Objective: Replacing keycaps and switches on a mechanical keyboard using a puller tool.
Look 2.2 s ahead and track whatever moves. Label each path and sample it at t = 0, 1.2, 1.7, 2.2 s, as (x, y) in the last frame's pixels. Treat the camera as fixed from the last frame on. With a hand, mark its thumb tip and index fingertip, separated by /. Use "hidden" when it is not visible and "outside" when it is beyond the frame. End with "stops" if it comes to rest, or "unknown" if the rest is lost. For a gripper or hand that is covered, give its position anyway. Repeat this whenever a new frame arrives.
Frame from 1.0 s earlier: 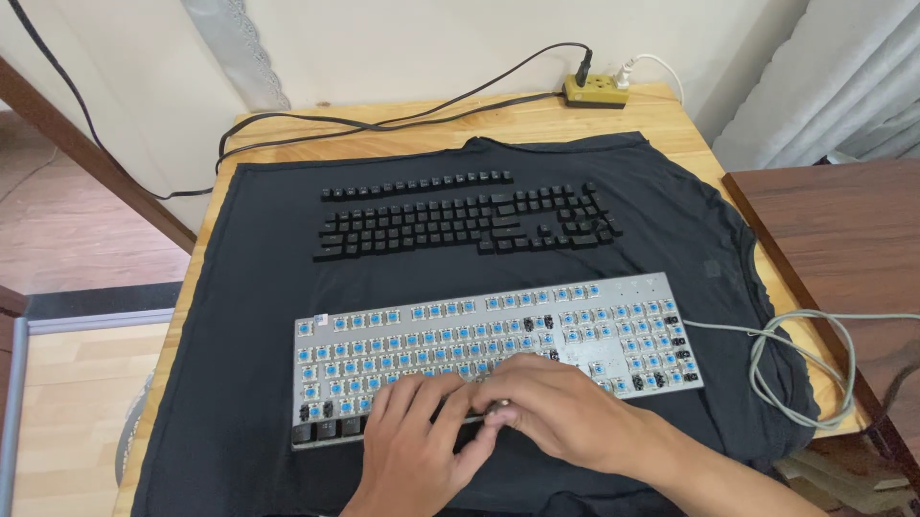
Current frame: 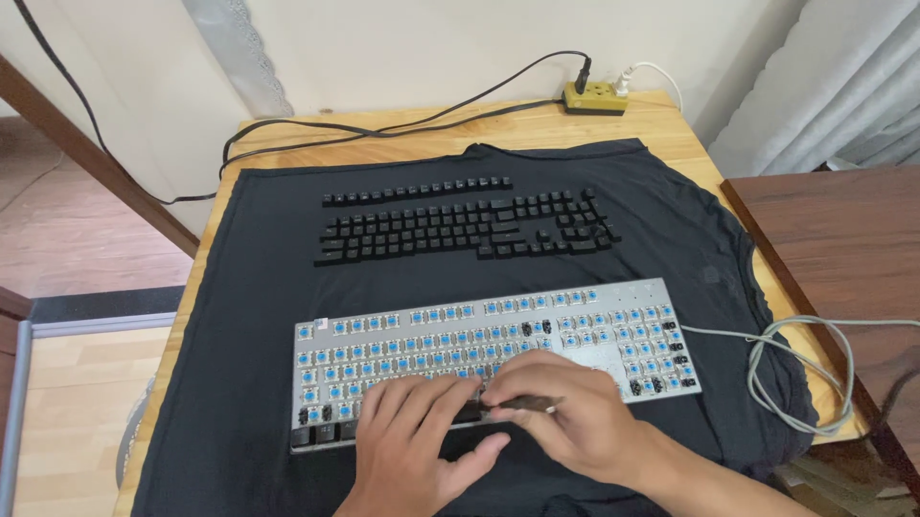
keycap puller tool: (526, 404) (519, 424) (523, 457) (516, 379)
left hand: (506, 428)/(477, 384) (471, 421)/(457, 383) (469, 416)/(470, 399) (486, 425)/(477, 408)
right hand: (496, 413)/(490, 397) (488, 450)/(483, 425) (484, 425)/(475, 404) (490, 350)/(485, 338)

